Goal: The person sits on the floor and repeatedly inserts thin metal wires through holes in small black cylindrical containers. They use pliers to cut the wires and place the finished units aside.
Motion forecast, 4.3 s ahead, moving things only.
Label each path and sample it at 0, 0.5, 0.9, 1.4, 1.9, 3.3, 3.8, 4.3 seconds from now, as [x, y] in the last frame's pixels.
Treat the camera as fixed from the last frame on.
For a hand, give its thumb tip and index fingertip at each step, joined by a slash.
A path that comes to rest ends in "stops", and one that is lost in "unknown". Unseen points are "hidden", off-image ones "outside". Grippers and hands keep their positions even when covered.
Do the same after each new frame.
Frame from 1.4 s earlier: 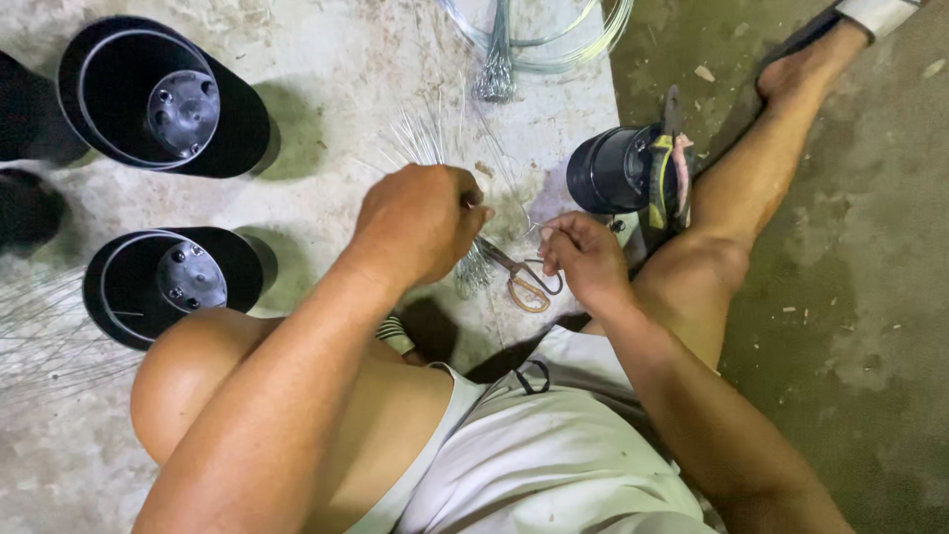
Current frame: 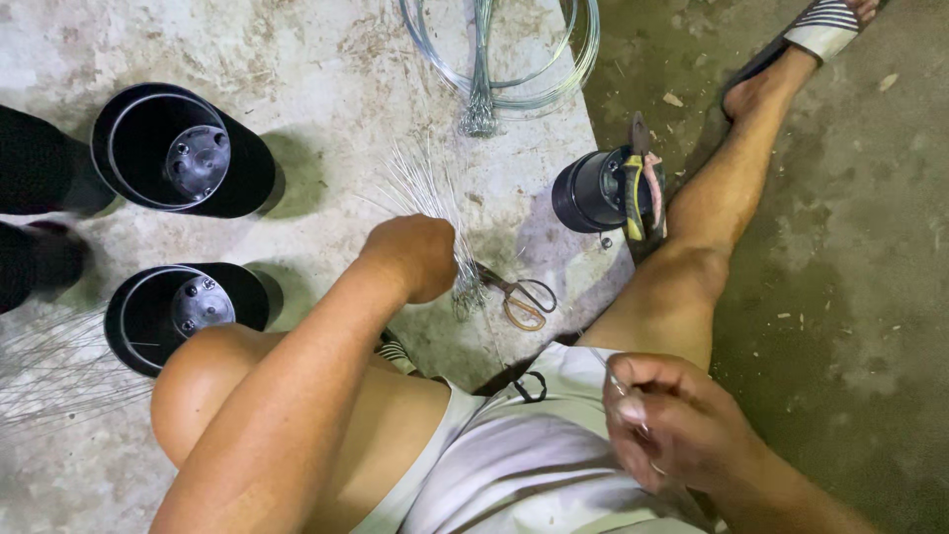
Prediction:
thin metal wire hanger: [571, 326] [654, 332] [662, 352] [557, 318] [488, 296] [494, 167] [455, 201] [450, 202]
left hand: [445, 267]/[432, 266] [450, 258]/[429, 260] [445, 253]/[425, 251] [500, 209]/[506, 237] [453, 156]/[468, 171] [505, 190]/[519, 190] [430, 137]/[450, 137] [417, 110]/[441, 108]
right hand: [628, 403]/[630, 418] [717, 430]/[730, 461] [755, 414]/[750, 426] [631, 415]/[628, 417] [551, 396]/[553, 404] [514, 238]/[501, 254] [493, 275]/[494, 284] [499, 309]/[501, 308]

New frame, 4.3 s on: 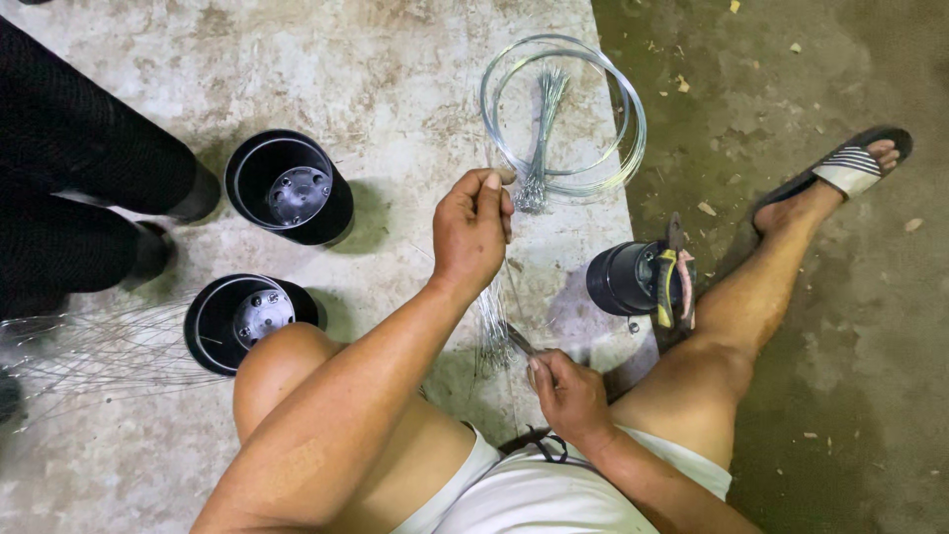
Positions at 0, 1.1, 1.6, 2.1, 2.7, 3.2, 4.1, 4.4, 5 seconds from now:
thin metal wire hanger: [507, 260] [598, 277] [592, 271] [596, 272] [593, 293] [576, 266] [575, 276] [588, 256] [561, 265]
left hand: [497, 181]/[515, 182] [593, 288]/[588, 309] [583, 281]/[583, 286] [578, 287]/[578, 291] [580, 304]/[582, 295] [572, 263]/[581, 257] [568, 277]/[572, 267] [549, 246]/[541, 236] [554, 244]/[560, 240]
right hand: [534, 363]/[535, 363] [615, 275]/[612, 270] [612, 269]/[608, 265] [608, 275]/[607, 259] [599, 304]/[602, 294] [587, 258]/[597, 262] [582, 289]/[581, 286] [596, 288]/[590, 288] [569, 300]/[560, 291]

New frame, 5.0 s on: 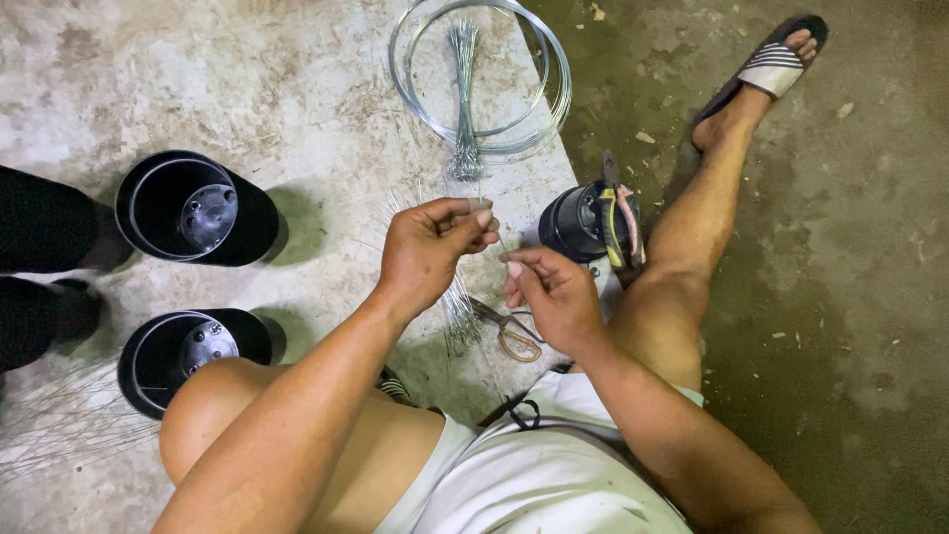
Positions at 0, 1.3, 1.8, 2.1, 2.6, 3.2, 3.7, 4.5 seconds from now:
left hand: [482, 218]/[489, 212] [497, 235]/[504, 222] [508, 255]/[514, 233] [506, 253]/[512, 233] [504, 252]/[510, 234] [494, 235]/[502, 218] [496, 231]/[502, 215] [467, 195]/[476, 203]
right hand: [513, 270]/[503, 264] [508, 274]/[509, 276] [517, 268]/[515, 282] [521, 265]/[522, 276] [520, 274]/[519, 277] [520, 269]/[521, 279] [533, 261]/[520, 269] [527, 272]/[523, 265]

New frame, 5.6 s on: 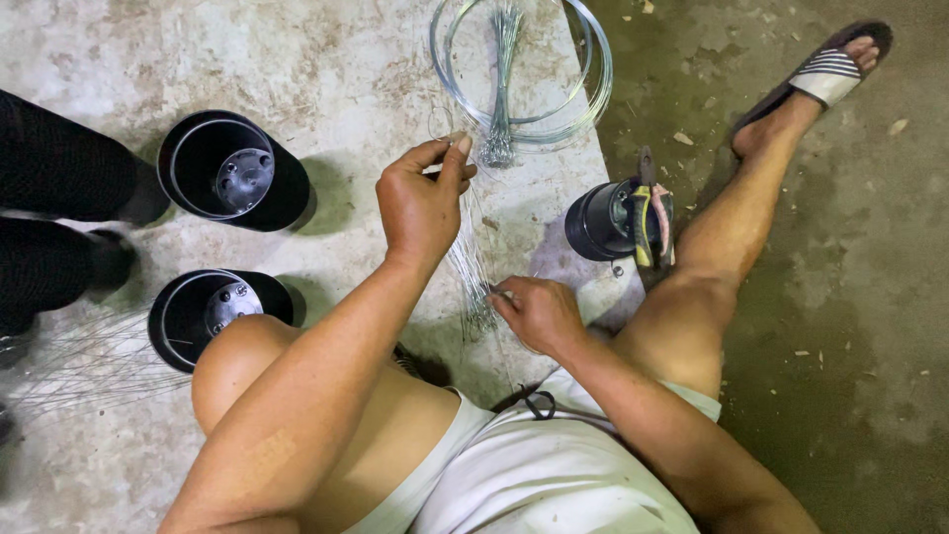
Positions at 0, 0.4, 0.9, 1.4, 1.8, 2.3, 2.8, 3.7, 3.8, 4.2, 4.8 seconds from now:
thin metal wire hanger: [467, 215] [502, 222] [635, 172] [651, 166] [663, 172] [676, 170] [722, 133] [673, 130] [644, 123] [643, 123] [602, 130]
small black plastic pot: [222, 168] [222, 168] [222, 168] [237, 166] [243, 160] [218, 155] [507, 268] [548, 256] [547, 254] [544, 252] [517, 213]
left hand: [466, 144]/[463, 146] [488, 158]/[478, 152] [380, 121]/[363, 103] [285, 185]/[271, 189] [283, 180]/[278, 185] [262, 153]/[266, 160] [501, 226]/[492, 226] [535, 241]/[537, 237] [537, 242]/[538, 237] [540, 243]/[537, 236] [542, 250]/[543, 240]
right hand: [493, 301]/[502, 296] [529, 275]/[528, 273] [556, 252]/[550, 247] [559, 256]/[552, 250] [559, 272]/[551, 266] [562, 282]/[554, 275] [572, 234]/[569, 225] [583, 236]/[582, 221] [575, 242]/[574, 225] [573, 243]/[572, 229] [572, 247]/[569, 238]

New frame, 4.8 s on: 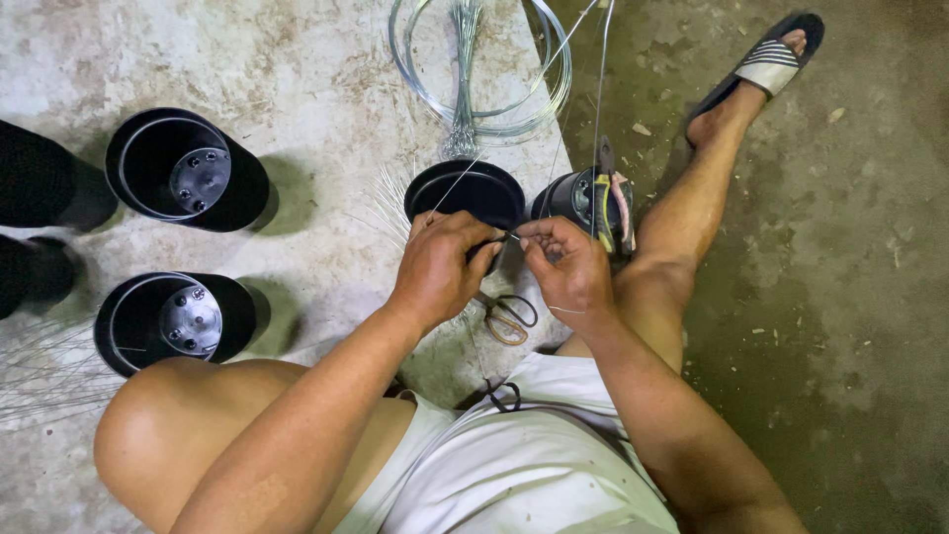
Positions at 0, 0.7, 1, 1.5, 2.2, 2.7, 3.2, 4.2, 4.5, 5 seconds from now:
thin metal wire hanger: [552, 126] [538, 140] [552, 141] [556, 157] [511, 143] [478, 158] [478, 162] [486, 168] [492, 168] [502, 183]
small black plastic pot: [466, 212] [474, 249] [483, 258] [498, 266] [510, 277] [504, 273] [501, 283] [479, 296] stops
left hand: [496, 248]/[497, 238] [501, 252]/[500, 243] [502, 263]/[502, 254] [505, 275]/[501, 266] [514, 273]/[511, 273] [519, 269]/[516, 264] [519, 265]/[514, 262] [509, 263]/[504, 257] [514, 274]/[511, 266] [523, 270]/[517, 266]
right hand: [527, 244]/[523, 234] [521, 250]/[519, 230] [523, 260]/[521, 242] [520, 271]/[525, 264] [519, 281]/[524, 269] [524, 284]/[532, 263] [524, 284]/[523, 265] [509, 291]/[518, 290] [508, 292]/[512, 286] [516, 307]/[515, 300]

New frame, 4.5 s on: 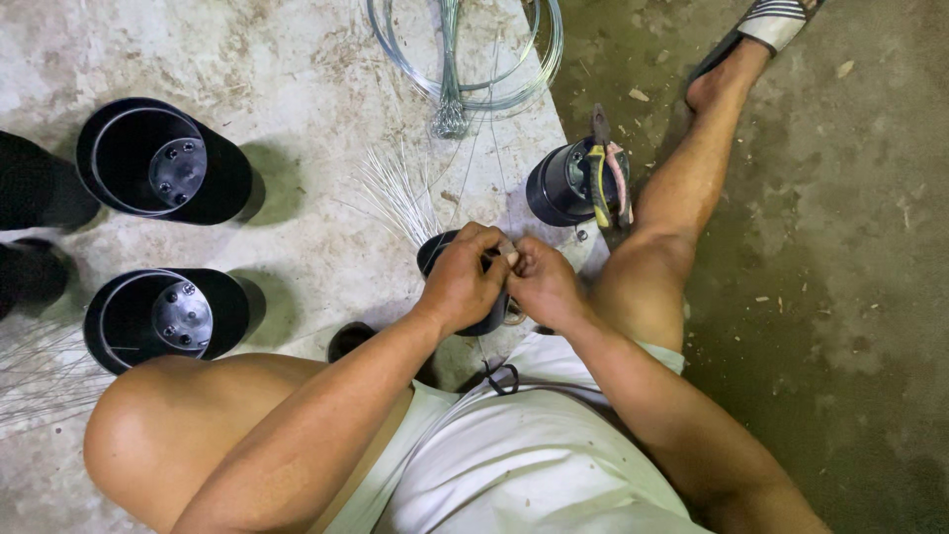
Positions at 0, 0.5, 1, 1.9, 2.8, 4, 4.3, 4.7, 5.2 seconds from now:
thin metal wire hanger: [482, 148] [492, 163] [538, 130] [538, 127] [496, 120] [493, 125] [485, 128] [485, 133] [509, 154]
small black plastic pot: [466, 282] [471, 282] [497, 254] [539, 289] [499, 223] [501, 252] [493, 257] [495, 269] [502, 262]
left hand: [508, 257]/[505, 250] [516, 253]/[511, 249] [494, 231]/[469, 204] [491, 251]/[496, 259] [492, 226]/[495, 222] [495, 238]/[496, 226] [503, 237]/[500, 227] [510, 246]/[510, 243] [513, 276]/[511, 272]
right hand: [504, 275]/[508, 270] [513, 291]/[511, 284] [535, 265]/[539, 261] [600, 249]/[574, 238] [511, 238]/[508, 240] [522, 232]/[527, 229] [516, 244]/[519, 242] [514, 259]/[525, 238] [518, 277]/[530, 273]

